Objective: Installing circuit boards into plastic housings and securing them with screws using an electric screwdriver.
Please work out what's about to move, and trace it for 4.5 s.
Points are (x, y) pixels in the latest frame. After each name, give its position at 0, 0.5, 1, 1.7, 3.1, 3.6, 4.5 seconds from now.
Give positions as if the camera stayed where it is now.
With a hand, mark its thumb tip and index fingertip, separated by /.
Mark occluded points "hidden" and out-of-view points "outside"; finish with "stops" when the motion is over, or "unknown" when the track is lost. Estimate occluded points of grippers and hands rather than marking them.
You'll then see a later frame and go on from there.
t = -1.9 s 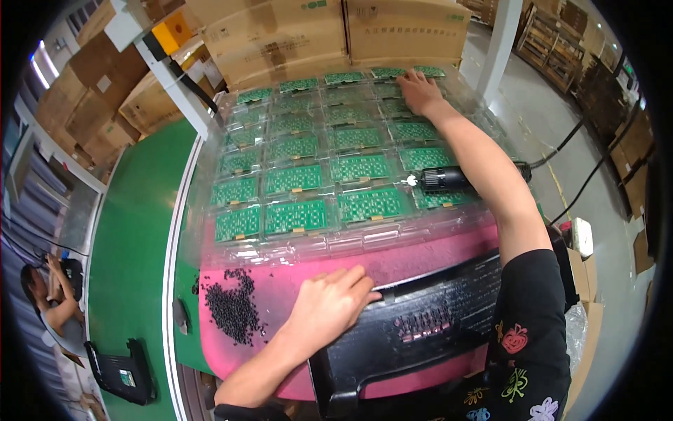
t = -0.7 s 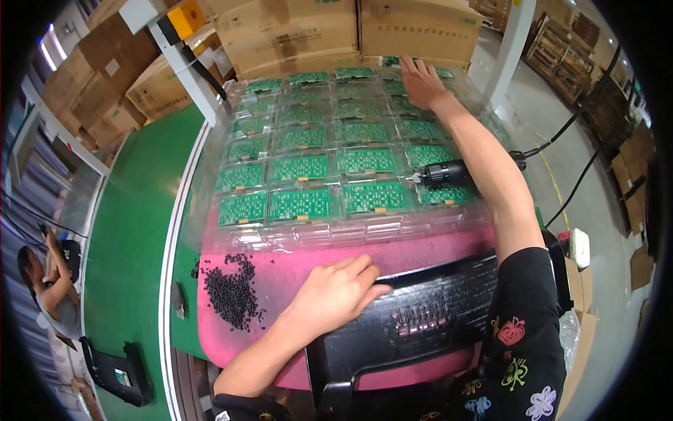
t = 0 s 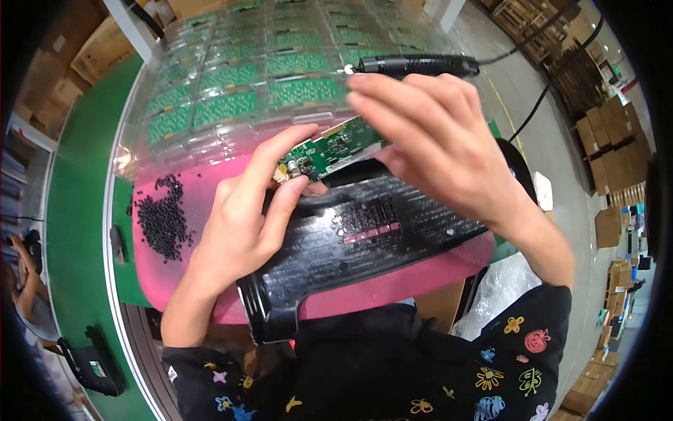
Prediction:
green circuit board: (331, 149) (372, 195) (365, 221) (353, 229) stops
black electric screwdriver: (415, 66) (415, 66) (415, 66) (415, 66) (469, 188) (467, 203) (486, 141)
left hand: (300, 178)/(308, 126) (333, 228)/(338, 166) (329, 260)/(327, 213) (218, 155)/(206, 156) (344, 234)/(337, 222) (344, 239)/(346, 230) (332, 235)/(331, 227)
right hand: (394, 155)/(359, 107) (405, 218)/(410, 170) (400, 238)/(398, 196) (441, 166)/(446, 118) (588, 173)/(510, 139) (580, 230)/(503, 174) (544, 135)/(450, 121)

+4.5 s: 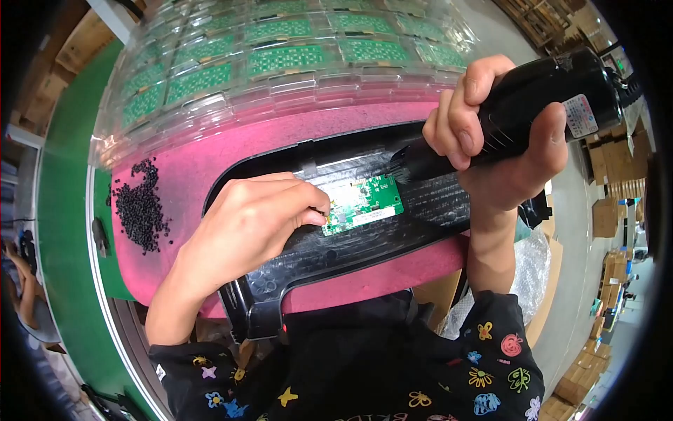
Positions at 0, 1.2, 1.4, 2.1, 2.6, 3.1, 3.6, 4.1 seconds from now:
black electric screwdriver: (510, 114) (476, 201) (475, 194) (425, 93) (412, 90) (472, 196) (458, 165) (437, 199)
left hand: (318, 219)/(317, 209) (322, 209)/(320, 195) (316, 199)/(316, 187) (297, 175)/(280, 190) (299, 186)/(298, 180) (327, 217)/(316, 203) (322, 198)/(296, 199) (312, 186)/(300, 174)
right hand: (579, 115)/(463, 86) (602, 267)/(533, 174) (601, 236)/(509, 153) (392, 93)/(330, 100) (360, 138)/(315, 124) (631, 241)/(544, 146) (572, 240)/(393, 153) (476, 365)/(369, 215)

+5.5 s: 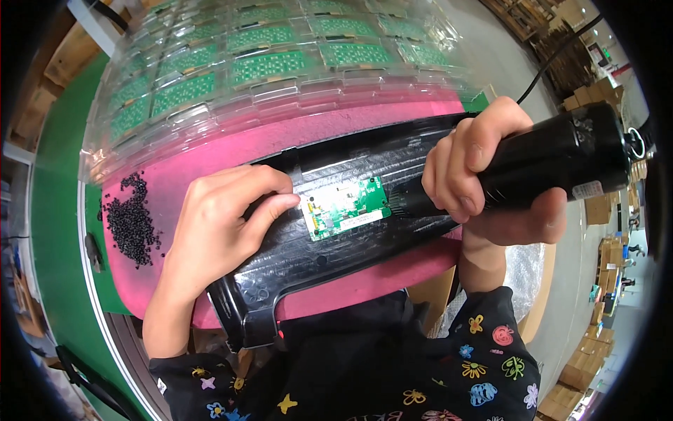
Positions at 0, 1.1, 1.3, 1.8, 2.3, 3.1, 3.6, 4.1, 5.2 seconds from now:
black electric screwdriver: (520, 168) (514, 138) (467, 100) (443, 92) stops
left hand: (286, 198)/(282, 192) (263, 175)/(265, 155) (264, 188)/(262, 150) (273, 188)/(271, 148) (281, 203)/(288, 174) (489, 401)/(549, 361) unknown
right hand: (575, 201)/(472, 146) (556, 158)/(456, 121) (505, 68)/(494, 70) (588, 159)/(599, 122) unknown

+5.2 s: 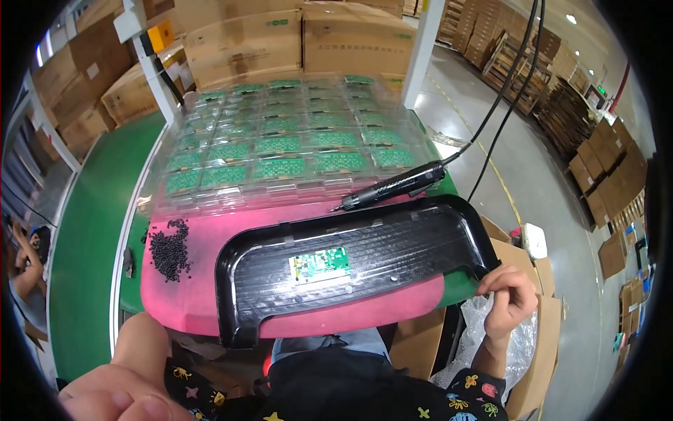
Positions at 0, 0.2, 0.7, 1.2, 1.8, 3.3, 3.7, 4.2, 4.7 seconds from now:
black plastic housing: (345, 265) (345, 265) (331, 263) (86, 181) (71, 276) (77, 309) stops
green circuit board: (320, 265) (320, 265) (320, 265) (88, 219) (71, 282) (79, 313) stops
green circuit board: (285, 84) (285, 84) (285, 84) (285, 84) (285, 84) (283, 81) (283, 73) (289, 204) (310, 230)
left hand: outside (232, 395)/(214, 406) (259, 233)/(250, 226) (77, 287)/(70, 275) (70, 289)/(72, 283) (281, 235)/(278, 226) (282, 237)/(280, 227) (279, 231)/(281, 187) (291, 254)/(292, 216)
right hand: (499, 285)/(494, 286) (521, 283)/(520, 285) (435, 344)/(437, 340) (412, 343)/(419, 335) (450, 355)/(460, 349) (306, 95)/(304, 84) (307, 90)/(302, 78) (321, 198)/(312, 194) (356, 246)/(351, 207)

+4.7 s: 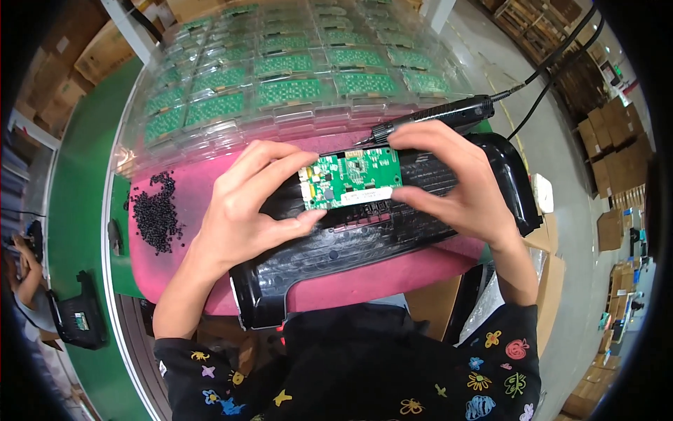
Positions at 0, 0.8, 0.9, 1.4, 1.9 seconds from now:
green circuit board: (350, 178) (356, 214) (352, 215) (364, 208) (364, 208)
black electric screwdriver: (433, 118) (433, 118) (433, 118) (433, 118) (433, 103)
left hand: (310, 207)/(313, 155) (325, 242)/(325, 197) (322, 242)/(323, 197) (284, 172)/(275, 146) (173, 185)/(171, 170)
right hand: (399, 193)/(396, 142) (392, 227)/(388, 186) (390, 227)/(384, 186) (435, 181)/(440, 135) (473, 83)/(487, 64)

